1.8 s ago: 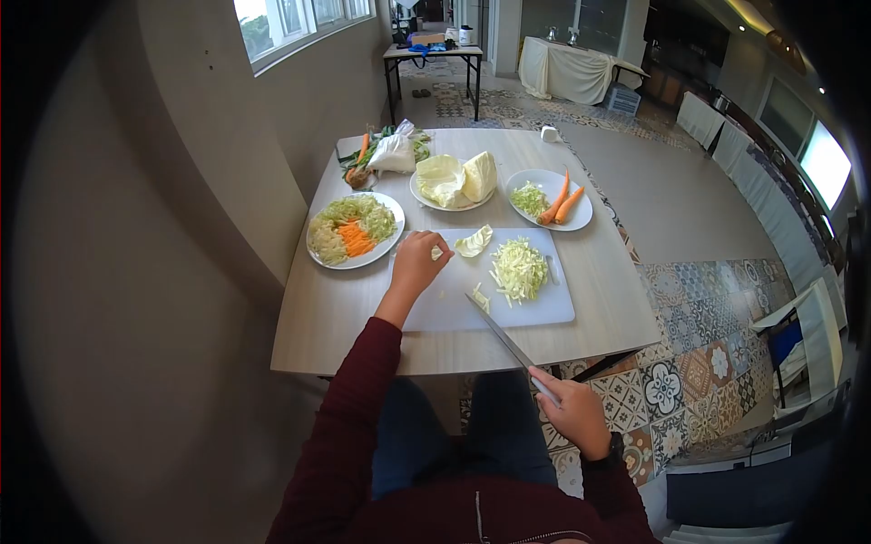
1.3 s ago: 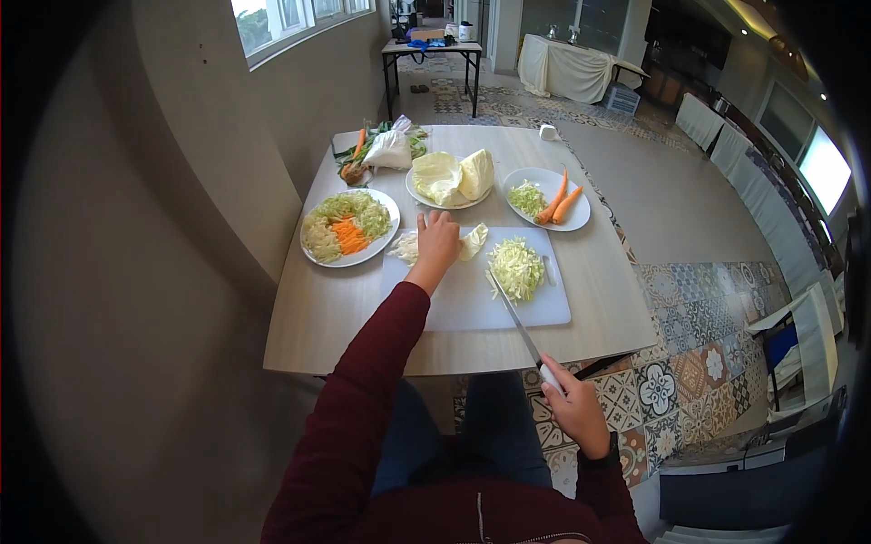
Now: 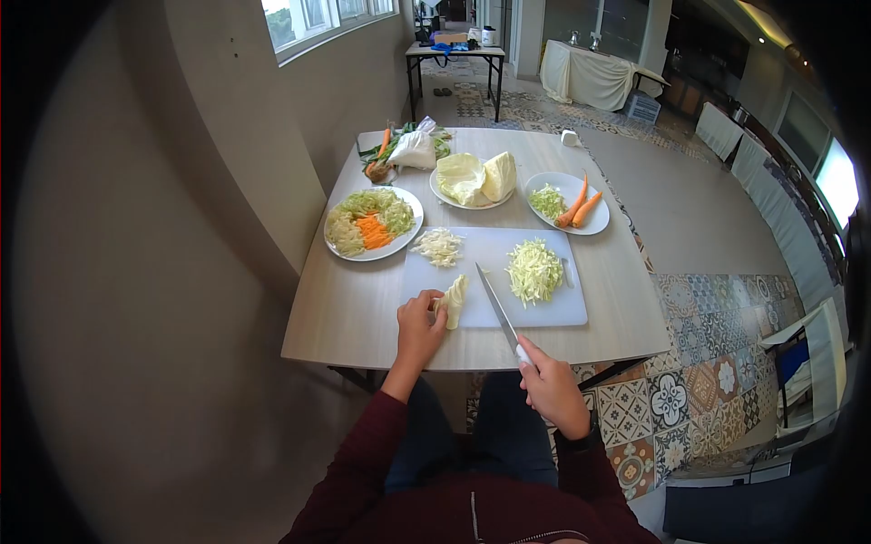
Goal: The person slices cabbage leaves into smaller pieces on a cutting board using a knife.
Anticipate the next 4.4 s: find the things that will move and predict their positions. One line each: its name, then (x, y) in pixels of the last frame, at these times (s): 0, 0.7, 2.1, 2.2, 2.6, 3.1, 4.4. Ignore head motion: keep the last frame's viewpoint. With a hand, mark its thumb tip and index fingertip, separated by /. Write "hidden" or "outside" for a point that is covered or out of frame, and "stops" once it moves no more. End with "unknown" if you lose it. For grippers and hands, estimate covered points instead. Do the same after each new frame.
long kitchen knife with white handle: (506, 324) (516, 322) (525, 320) (521, 318) (535, 320) (523, 329) (516, 338)
pale green cabbage leaf piece: (452, 301) (452, 300) (453, 301) (453, 300) (455, 299) (456, 308) (470, 310)
left hand: (445, 307)/(441, 298) (444, 308)/(439, 298) (446, 309)/(440, 297) (445, 310)/(441, 297) (447, 309)/(443, 295) (438, 307)/(444, 300) (474, 321)/(474, 299)
right hand: (523, 363)/(520, 335) (533, 361)/(531, 334) (537, 366)/(537, 343) (533, 362)/(533, 338) (547, 367)/(547, 343) (542, 380)/(539, 352) (536, 390)/(537, 356)

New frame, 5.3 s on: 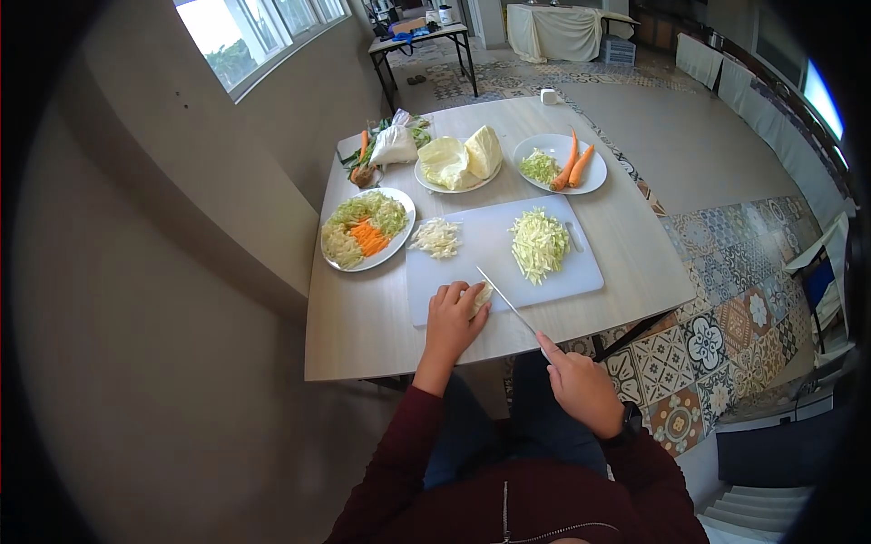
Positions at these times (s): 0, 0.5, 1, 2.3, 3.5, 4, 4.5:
long kitchen knife with white handle: (520, 317) (528, 325) (523, 319) (529, 329) (526, 324) (528, 307) (540, 313)
right hand: (550, 370)/(541, 332) (560, 378)/(550, 342) (557, 372)/(545, 337) (562, 383)/(552, 346) (561, 375)/(548, 341) (561, 357)/(550, 320) (572, 365)/(565, 328)

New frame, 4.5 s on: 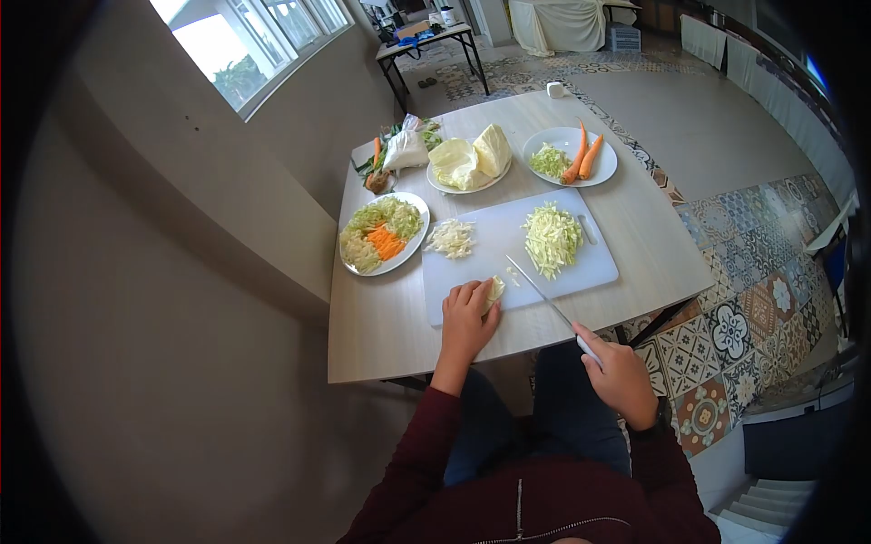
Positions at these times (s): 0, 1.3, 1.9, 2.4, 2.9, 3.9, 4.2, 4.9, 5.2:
long kitchen knife with white handle: (553, 307) (527, 309) (540, 322) (549, 313) (542, 313) (542, 314) (547, 307) (534, 314) (544, 323)
right hand: (587, 358)/(577, 321) (562, 360)/(551, 326) (577, 376)/(564, 341) (582, 361)/(569, 328) (576, 364)/(564, 329) (582, 366)/(566, 335) (578, 360)/(571, 325) (571, 366)/(559, 334) (582, 368)/(568, 334)

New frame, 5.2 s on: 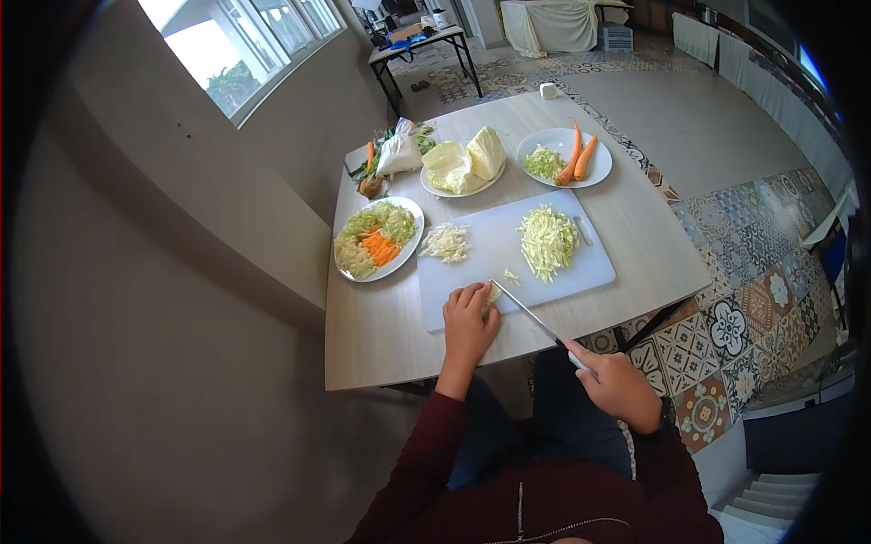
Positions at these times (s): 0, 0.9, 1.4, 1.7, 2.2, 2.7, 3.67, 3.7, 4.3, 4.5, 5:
long kitchen knife with white handle: (542, 326) (526, 313) (535, 317) (543, 313) (532, 315) (531, 315) (528, 313) (527, 313) (536, 324) (542, 330) (540, 316)
right hand: (581, 371)/(566, 338) (561, 359)/(547, 328) (582, 365)/(564, 334) (579, 360)/(565, 326) (572, 363)/(557, 328) (569, 366)/(556, 332) (563, 359)/(550, 328) (561, 358)/(548, 326) (574, 374)/(560, 341) (580, 379)/(567, 346) (578, 366)/(568, 334)

